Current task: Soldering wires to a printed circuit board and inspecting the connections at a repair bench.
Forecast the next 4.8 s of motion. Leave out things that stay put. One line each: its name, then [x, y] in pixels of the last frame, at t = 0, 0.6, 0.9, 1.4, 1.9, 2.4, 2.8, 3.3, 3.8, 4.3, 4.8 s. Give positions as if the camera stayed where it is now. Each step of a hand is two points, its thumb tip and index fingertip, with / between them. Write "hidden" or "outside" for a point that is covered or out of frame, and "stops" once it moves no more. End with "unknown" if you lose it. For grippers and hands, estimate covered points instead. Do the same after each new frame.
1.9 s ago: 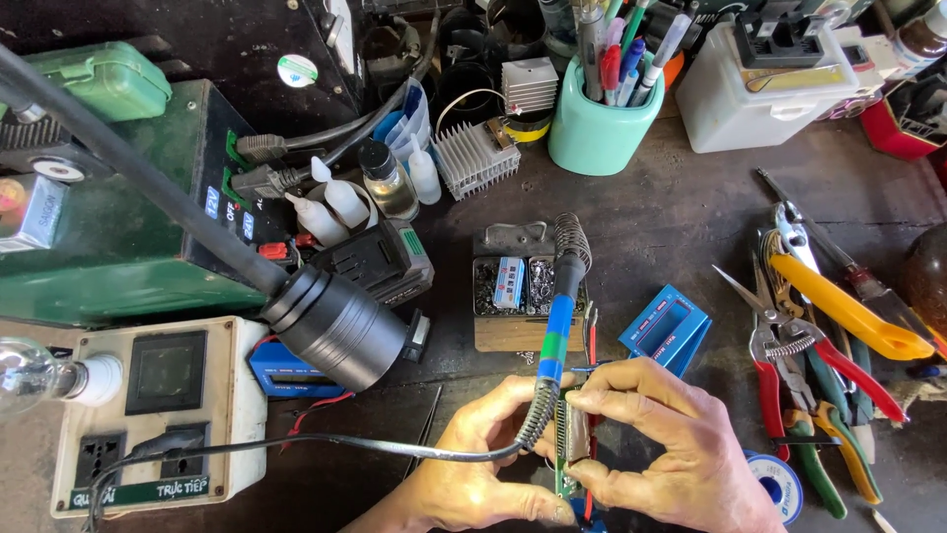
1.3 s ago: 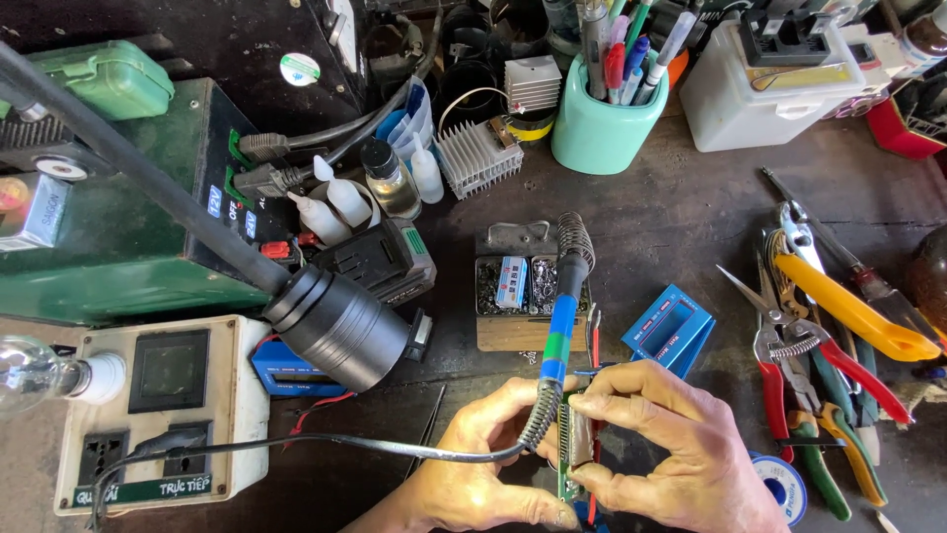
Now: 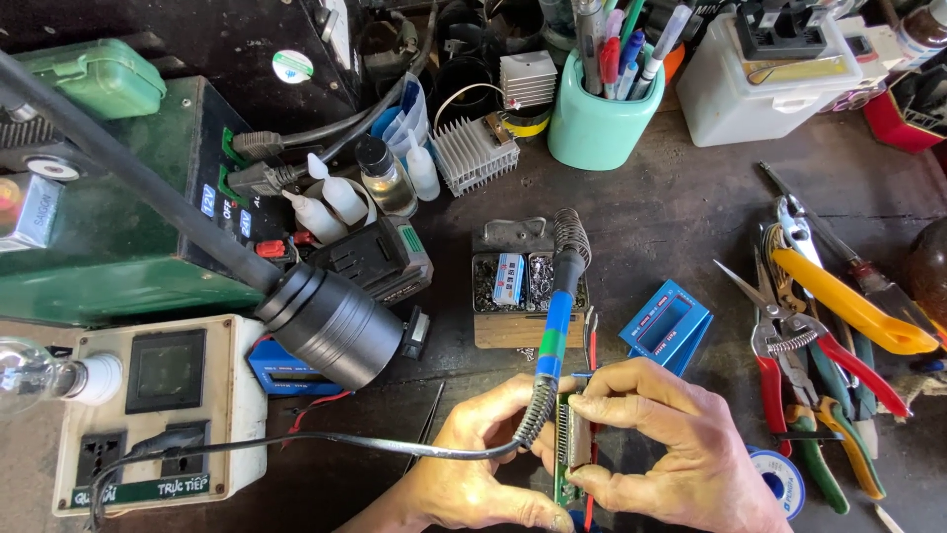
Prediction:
green circuit board with blue LCD and wires: [568, 444] [567, 445] [569, 447] [568, 448] [567, 448] [569, 452] [564, 453] [550, 452] [550, 457] [555, 457] [541, 459]
left hand: [559, 528]/[575, 383] [557, 531]/[573, 387] [560, 528]/[577, 385] [561, 531]/[576, 387] [560, 531]/[573, 390] outside/[576, 385] outside/[568, 421] [557, 528]/[552, 385] outside/[557, 390] outside/[562, 390] [562, 526]/[561, 398]
right hand: [572, 470]/[578, 408] [571, 475]/[576, 416] [572, 474]/[575, 416] [576, 483]/[577, 417] [575, 483]/[577, 422] [575, 483]/[581, 429] [575, 483]/[579, 423] [572, 461]/[568, 391] [570, 466]/[569, 393] [575, 462]/[574, 397] [570, 465]/[574, 387]

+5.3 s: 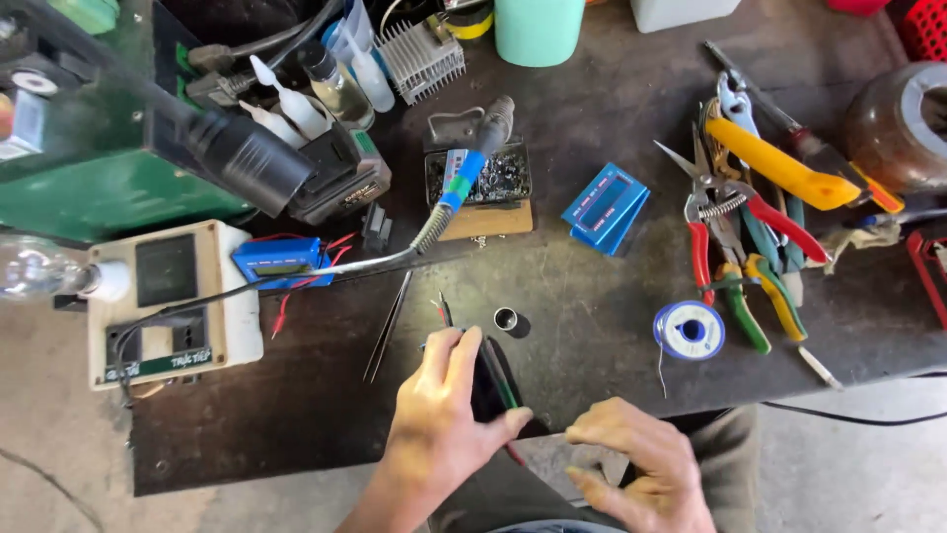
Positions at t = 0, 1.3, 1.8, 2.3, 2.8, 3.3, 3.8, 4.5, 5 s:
green circuit board with blue LCD and wires: [494, 385] [512, 367] stops
white cigarette: [818, 367] [818, 367] [818, 367] [818, 367] [818, 367] [818, 367] [818, 367] [824, 363] outside
right hand: [567, 474]/[572, 437] outside outside outside outside outside outside outside outside

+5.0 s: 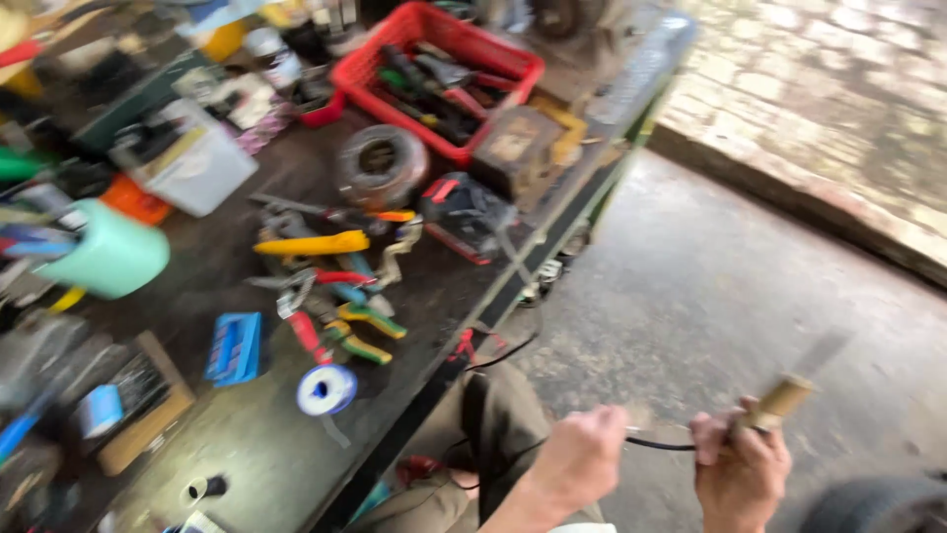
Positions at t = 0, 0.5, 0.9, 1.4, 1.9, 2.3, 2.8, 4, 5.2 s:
wooden-handled soldering iron: [780, 400] [581, 383] [617, 400] [610, 395] [613, 405] [614, 405] [613, 407] [607, 407] [599, 406]
white cigarette: [632, 429] [588, 360] [621, 374] [617, 370] [617, 378] [619, 380] [620, 381] [614, 380] [604, 380]
left hand: [601, 447]/[613, 435] [587, 394]/[612, 373] [635, 412]/[640, 408] [628, 408]/[636, 409] [630, 420]/[638, 412] [633, 423]/[642, 407] [629, 422]/[640, 406] [628, 423]/[634, 409] [618, 420]/[626, 407]
right hand: [740, 434]/[745, 406] [599, 439]/[580, 400] [617, 449]/[604, 409] [600, 451]/[600, 403] [611, 453]/[602, 408] [611, 463]/[603, 417] [614, 459]/[603, 419] [609, 462]/[597, 417] [606, 464]/[591, 417]

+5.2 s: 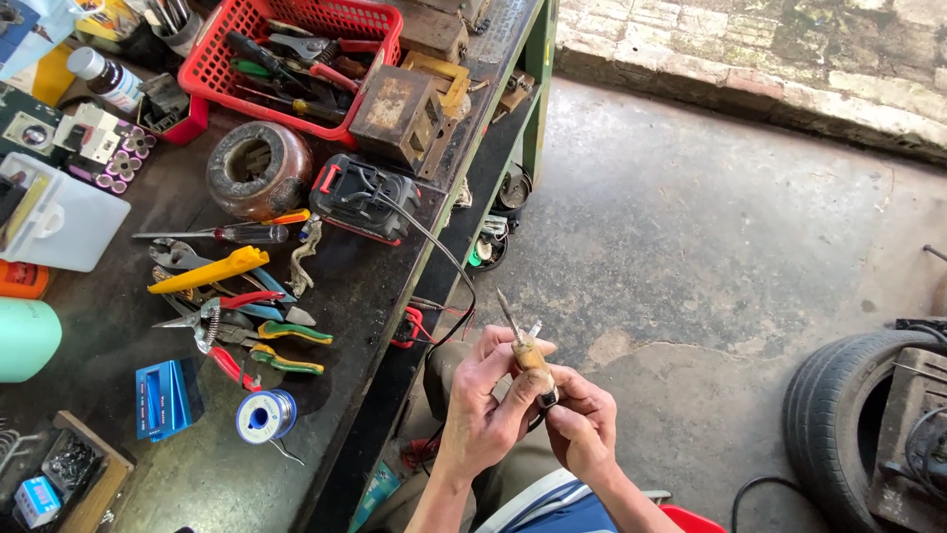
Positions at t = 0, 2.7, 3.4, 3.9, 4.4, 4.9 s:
wooden-handled soldering iron: [528, 358] [476, 383] [493, 370] [471, 376] outside outside
blue spool of solder wire: [263, 416] [263, 416] outside outside outside outside
right hand: [551, 412]/[531, 369] [478, 418]/[479, 402] [489, 399]/[494, 355] [478, 426]/[461, 431] outside outside

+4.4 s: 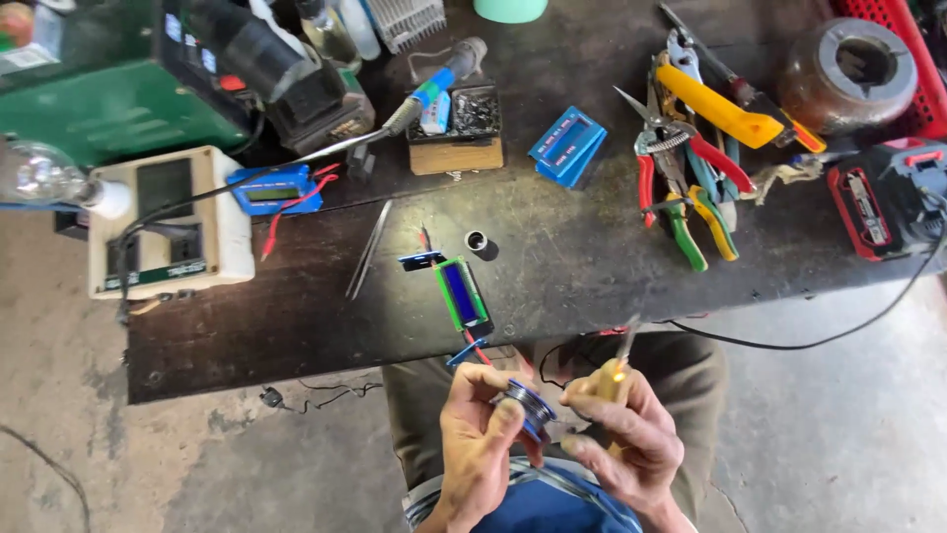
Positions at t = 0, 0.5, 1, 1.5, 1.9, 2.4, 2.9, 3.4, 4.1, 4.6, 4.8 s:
wooden-handled soldering iron: [611, 382] [647, 336] [587, 352] [627, 346] [661, 326] [693, 347] [637, 307] [598, 297] [528, 313] [521, 296] [514, 292]
blue spool of solder wire: [527, 412] [466, 480] [302, 343] [279, 328] stops
metal tweezers: [368, 250] [368, 250] [368, 250] [368, 250] [373, 233] [592, 228] [624, 222] stops
left hand: [513, 403]/[505, 390] [449, 513]/[476, 446] [314, 343]/[278, 329] [300, 349]/[273, 339] [370, 260]/[355, 254] [544, 246]/[554, 251] [439, 386]/[429, 359] [430, 366]/[429, 362] [432, 347]/[434, 340] [462, 340]/[461, 324] [453, 328]/[455, 320]
right hand: [567, 445]/[576, 406] [601, 375]/[608, 368] [545, 399]/[553, 387] [606, 406]/[592, 373] [655, 365]/[639, 325] [633, 391]/[663, 365] [608, 329]/[618, 332] [560, 337]/[582, 330] [485, 355]/[513, 348] [491, 342]/[511, 330] [481, 333]/[500, 326]

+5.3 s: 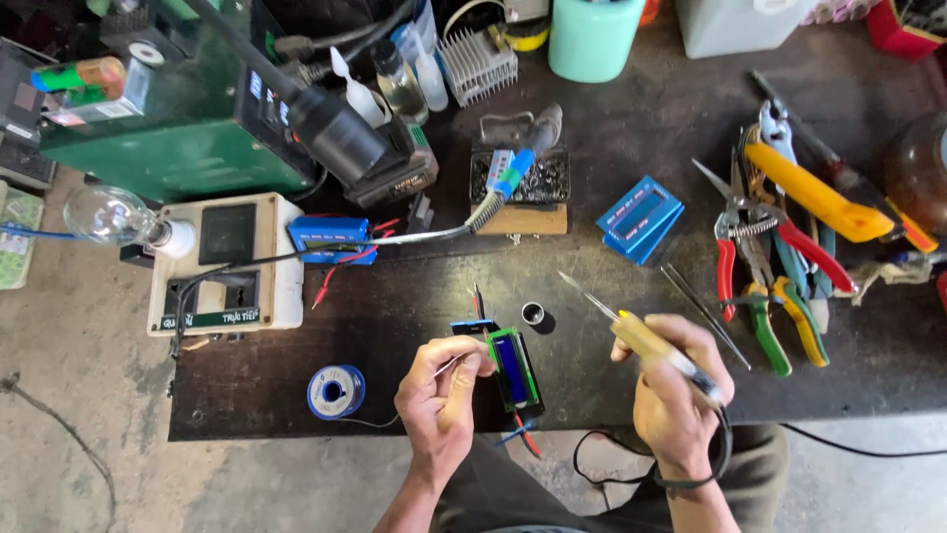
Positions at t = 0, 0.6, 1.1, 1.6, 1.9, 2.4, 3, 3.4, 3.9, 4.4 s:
wooden-handled soldering iron: [639, 336] [594, 191] [589, 194] [597, 193] [614, 189] [617, 189] [616, 190] [616, 192] [613, 202] [621, 188]
right hand: [653, 360]/[651, 327] [578, 183]/[589, 178] [569, 185]/[577, 186] [576, 189]/[581, 184] [594, 180]/[597, 179] [597, 178]/[600, 180] [597, 178]/[601, 181] [602, 189]/[599, 185] [597, 199]/[595, 193] [601, 182]/[605, 182]

